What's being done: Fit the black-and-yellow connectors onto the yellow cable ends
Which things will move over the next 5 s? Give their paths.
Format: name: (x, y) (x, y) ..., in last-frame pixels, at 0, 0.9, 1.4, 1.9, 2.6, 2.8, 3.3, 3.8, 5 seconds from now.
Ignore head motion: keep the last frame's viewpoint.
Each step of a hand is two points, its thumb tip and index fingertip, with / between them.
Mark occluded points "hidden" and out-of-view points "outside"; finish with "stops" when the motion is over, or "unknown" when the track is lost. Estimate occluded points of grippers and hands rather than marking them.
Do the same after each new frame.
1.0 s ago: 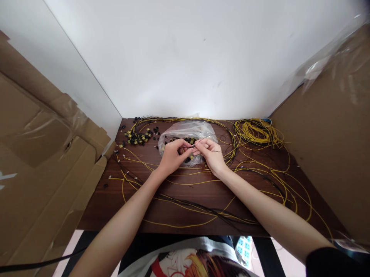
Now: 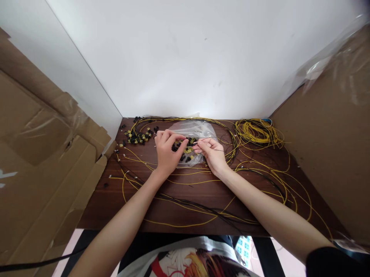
left hand: (187, 140)/(185, 139) (192, 144)/(192, 144) (189, 142)/(191, 144) (182, 134)/(188, 136) (179, 136)/(185, 131) (181, 140)/(186, 134) (181, 139)/(186, 136) (185, 140)/(188, 134) (195, 150)/(193, 147)

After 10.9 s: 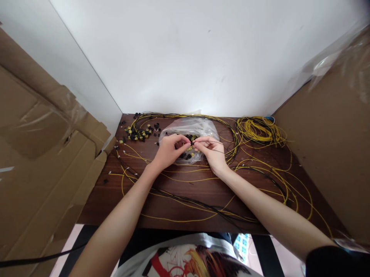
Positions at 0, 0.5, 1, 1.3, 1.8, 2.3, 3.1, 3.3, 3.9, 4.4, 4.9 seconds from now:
thin black cable: (218, 152) (218, 152) (218, 152) (212, 165) (212, 165) (213, 158) stops
black-and-yellow connector: hidden hidden hidden hidden (187, 156) (189, 146) (194, 142) stops
left hand: (190, 144)/(190, 145) (189, 146)/(190, 147) (191, 144)/(192, 141) (181, 135)/(183, 132) (183, 133)/(183, 128) (188, 140)/(188, 134) (191, 143)/(192, 138) (191, 144)/(192, 138) (194, 146)/(193, 140) stops
right hand: (195, 144)/(197, 141) (194, 143)/(196, 141) (194, 145)/(195, 141) (191, 154)/(191, 154) (187, 157)/(188, 156) (192, 148)/(190, 148) (196, 144)/(195, 140) (196, 144)/(195, 141) (194, 145)/(195, 143) stops

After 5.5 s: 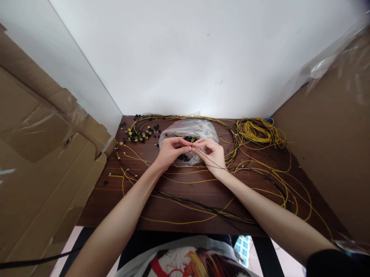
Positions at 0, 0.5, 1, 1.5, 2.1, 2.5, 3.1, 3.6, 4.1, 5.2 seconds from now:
thin black cable: (213, 162) (212, 164) (211, 162) (211, 162) (215, 150) (212, 142) (214, 149) (215, 150) (215, 152) (216, 153)
black-and-yellow connector: (192, 145) (193, 145) (191, 146) (191, 146) (181, 134) (187, 141) (189, 147) (191, 148) (191, 149) (191, 145)
left hand: (195, 149)/(191, 146) (194, 147)/(193, 139) (192, 146)/(190, 137) (195, 149)/(195, 144) (184, 136)/(182, 132) (187, 143)/(187, 140) (186, 148)/(190, 146) (187, 150)/(191, 148) (188, 151)/(191, 149) (191, 147)/(190, 144)
right hand: (193, 149)/(193, 148) (190, 149)/(191, 143) (191, 150)/(191, 145) (190, 149)/(190, 144) (200, 143)/(191, 159) (206, 137)/(200, 131) (198, 147)/(192, 148) (198, 148)/(192, 148) (197, 150)/(192, 150) (194, 146)/(193, 145)

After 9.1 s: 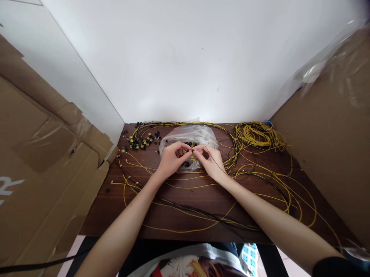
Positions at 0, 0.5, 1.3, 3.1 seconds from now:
thin black cable: (216, 162) (216, 162) (216, 162) (212, 94)
black-and-yellow connector: (192, 150) (192, 151) (192, 152) (119, 116)
left hand: (191, 152)/(191, 150) (192, 153)/(192, 151) (195, 156)/(197, 149) (125, 116)/(118, 112)
right hand: (195, 152)/(192, 151) (194, 152)/(192, 152) (194, 152)/(193, 152) (341, 76)/(335, 101)

